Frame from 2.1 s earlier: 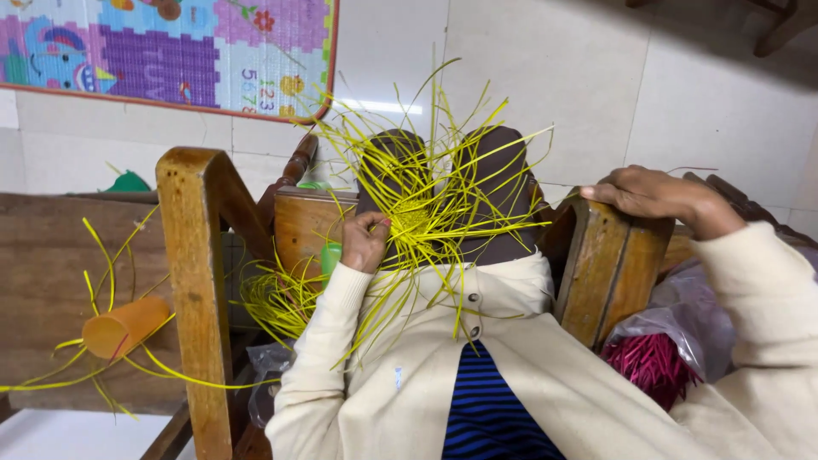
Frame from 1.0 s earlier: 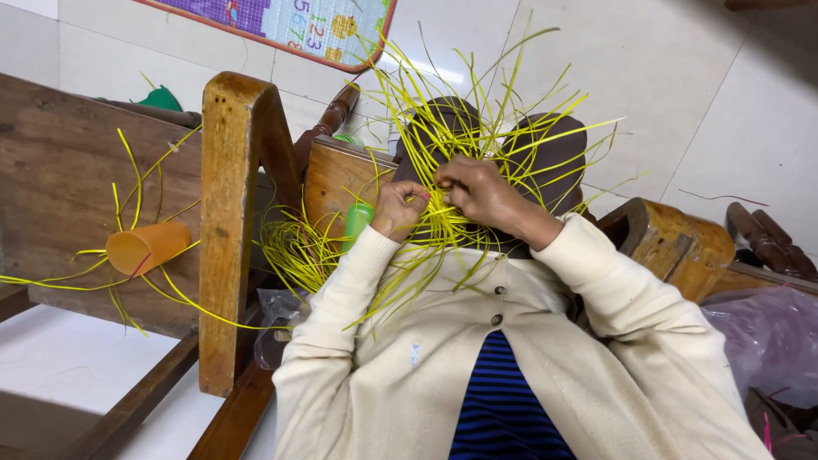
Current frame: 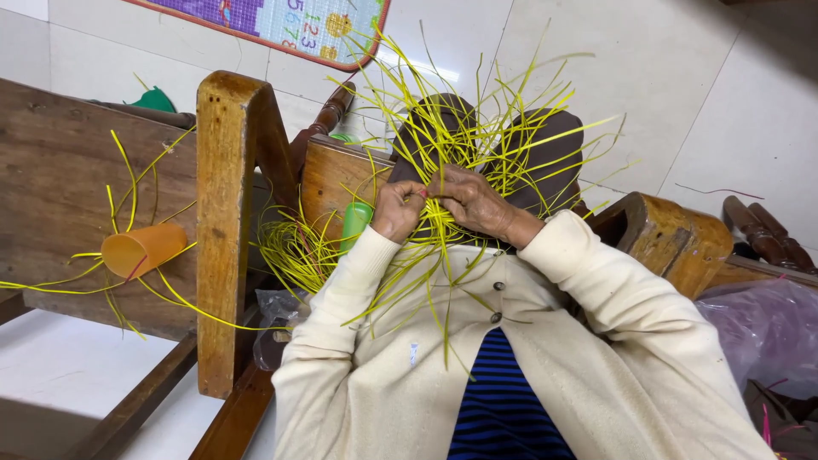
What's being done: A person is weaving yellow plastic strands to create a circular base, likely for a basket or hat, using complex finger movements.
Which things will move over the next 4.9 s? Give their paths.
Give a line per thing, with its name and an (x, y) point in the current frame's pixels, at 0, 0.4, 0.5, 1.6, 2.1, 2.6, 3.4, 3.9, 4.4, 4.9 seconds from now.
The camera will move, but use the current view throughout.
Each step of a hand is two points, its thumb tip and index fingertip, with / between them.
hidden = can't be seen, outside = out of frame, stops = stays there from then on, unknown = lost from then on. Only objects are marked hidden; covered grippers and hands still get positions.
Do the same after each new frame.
left hand: (420, 196)/(429, 197) (428, 190)/(428, 195) (427, 189)/(428, 193) (430, 192)/(430, 195) (424, 193)/(433, 195) (430, 190)/(434, 191) (423, 189)/(427, 196) (421, 178)/(425, 182) (418, 184)/(417, 187) (423, 194)/(423, 203)
right hand: (438, 193)/(422, 193) (434, 167)/(426, 174) (433, 166)/(426, 167) (439, 178)/(428, 174) (444, 195)/(430, 192) (444, 171)/(439, 170) (452, 206)/(462, 220) (433, 235)/(457, 233) (432, 235)/(454, 231) (440, 194)/(434, 197)

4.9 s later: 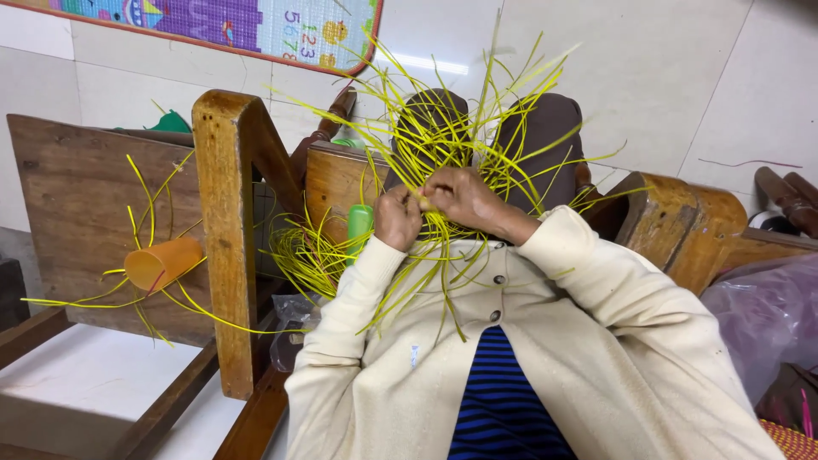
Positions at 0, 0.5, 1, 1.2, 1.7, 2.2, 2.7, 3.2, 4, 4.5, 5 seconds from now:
single yellow plastic strand: (220, 321) (220, 321) (220, 321) (220, 321) (220, 321) (220, 321) (192, 307) (352, 211) (391, 210) (426, 209) (393, 220)
left hand: (419, 192)/(420, 201) (415, 206)/(418, 207) (413, 200)/(417, 204) (426, 195)/(421, 198) (398, 168)/(398, 173) (180, 286)/(178, 288) (195, 308)/(198, 309) (333, 232)/(344, 230) (387, 216)/(397, 211) (393, 263)/(407, 259) (386, 221)/(393, 226)
right hand: (431, 190)/(426, 194) (423, 196)/(411, 197) (419, 209)/(436, 204) (427, 215)/(440, 219) (428, 221)/(440, 220) (422, 228)/(441, 223) (419, 229)/(439, 226) (383, 236)/(364, 215) (398, 213)/(387, 209) (485, 84)/(485, 95) (393, 225)/(376, 218)

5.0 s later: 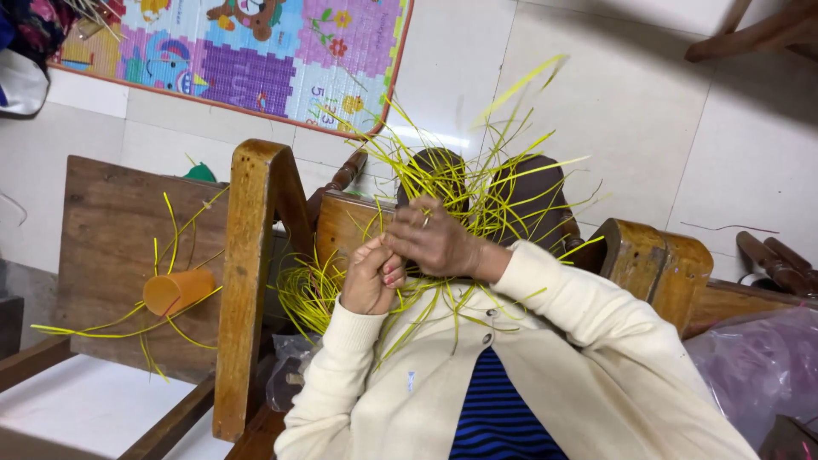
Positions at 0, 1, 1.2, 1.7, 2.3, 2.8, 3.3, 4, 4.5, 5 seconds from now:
single yellow plastic strand: (399, 243) (312, 218) (400, 220) (410, 228) (338, 256) (345, 182) (405, 184) (346, 181) (421, 216) hidden
left hand: (392, 244)/(399, 249) (295, 276)/(303, 270) (385, 241)/(392, 237) (399, 247)/(413, 244) (292, 303)/(295, 289) (372, 198)/(373, 194) (410, 188)/(412, 191) (324, 201)/(328, 201) (416, 220)/(415, 221) (419, 219)/(422, 227)
right hand: (400, 240)/(385, 235) (561, 83)/(562, 62) (439, 179)/(427, 168) (411, 204)/(409, 206) (576, 81)/(570, 67) (432, 169)/(422, 154) (421, 181)/(420, 183) (478, 144)/(472, 148) (430, 204)/(419, 204) (433, 223)/(425, 215)

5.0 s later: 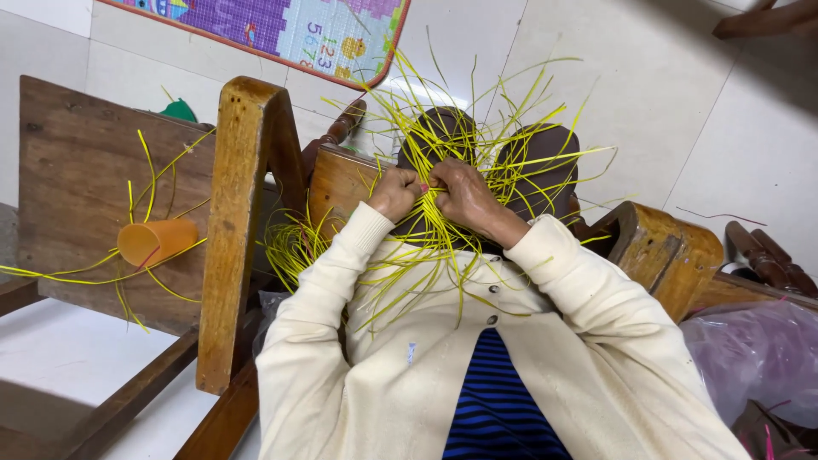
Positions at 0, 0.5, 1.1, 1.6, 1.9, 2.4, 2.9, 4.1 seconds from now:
left hand: (420, 186)/(423, 195) (415, 193)/(421, 198) (423, 198)/(431, 196) (427, 195)/(431, 196) (425, 194)/(429, 197) (429, 193)/(431, 195) (427, 187)/(426, 200) (424, 205)/(426, 212)
right hand: (438, 192)/(430, 183) (435, 193)/(423, 184) (437, 196)/(424, 199) (438, 185)/(428, 184) (446, 200)/(434, 203) (440, 193)/(447, 198) (443, 200)/(444, 210) (438, 196)/(435, 196)

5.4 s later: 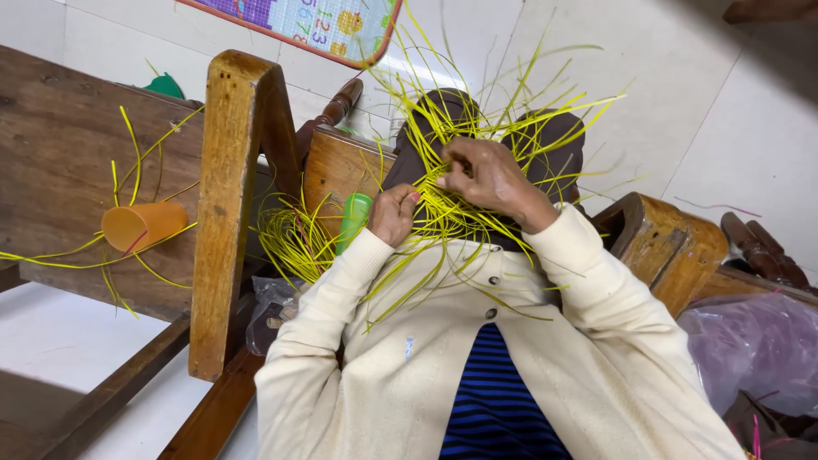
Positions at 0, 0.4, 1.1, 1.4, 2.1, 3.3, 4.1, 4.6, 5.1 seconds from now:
yellow woven base with loose strands: (442, 194) (439, 192) (440, 192) (439, 190) (445, 187) (442, 190) (433, 174) (434, 174) (433, 181)
left hand: (413, 194)/(421, 198) (409, 192)/(418, 198) (418, 184)/(425, 187) (418, 183)/(427, 186) (429, 185)/(432, 182) (418, 187)/(418, 196) (408, 174)/(410, 188) (412, 175)/(415, 188) (413, 189)/(417, 186)
right hand: (439, 171)/(439, 164) (453, 175)/(452, 184) (449, 166)/(442, 161) (443, 179)/(438, 182) (435, 218)/(429, 212) (431, 214)/(433, 219) (428, 199)/(436, 201) (444, 169)/(437, 170) (432, 179)/(425, 173)

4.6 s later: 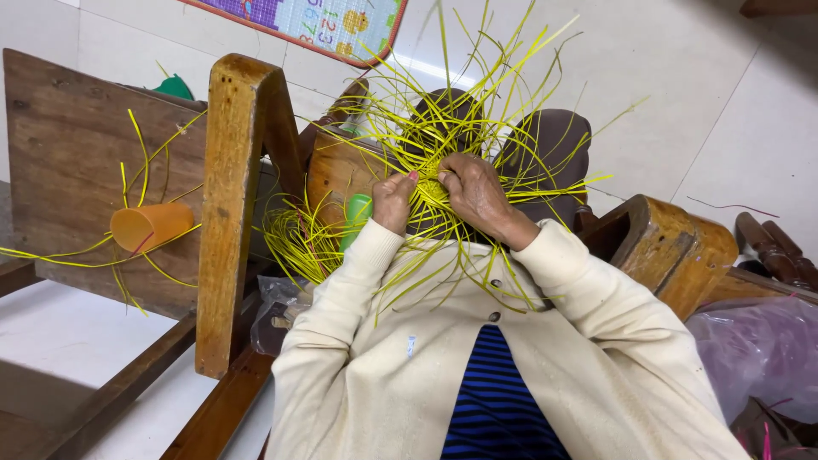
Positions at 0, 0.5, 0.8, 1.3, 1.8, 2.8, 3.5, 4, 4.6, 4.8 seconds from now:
left hand: (415, 176)/(418, 189) (415, 190)/(420, 187) (414, 190)/(420, 188) (415, 189)/(421, 188) (409, 197)/(416, 190) (415, 193)/(419, 188) (424, 183)/(421, 178) (432, 181)/(428, 162) (428, 182)/(407, 169) (422, 185)/(401, 170)
right hand: (444, 171)/(438, 172) (432, 181)/(426, 175) (434, 183)/(423, 173) (436, 180)/(424, 173) (435, 184)/(426, 168) (436, 205)/(438, 198) (432, 191)/(426, 186) (437, 174)/(430, 177) (363, 246)/(354, 253) (419, 201)/(424, 180)

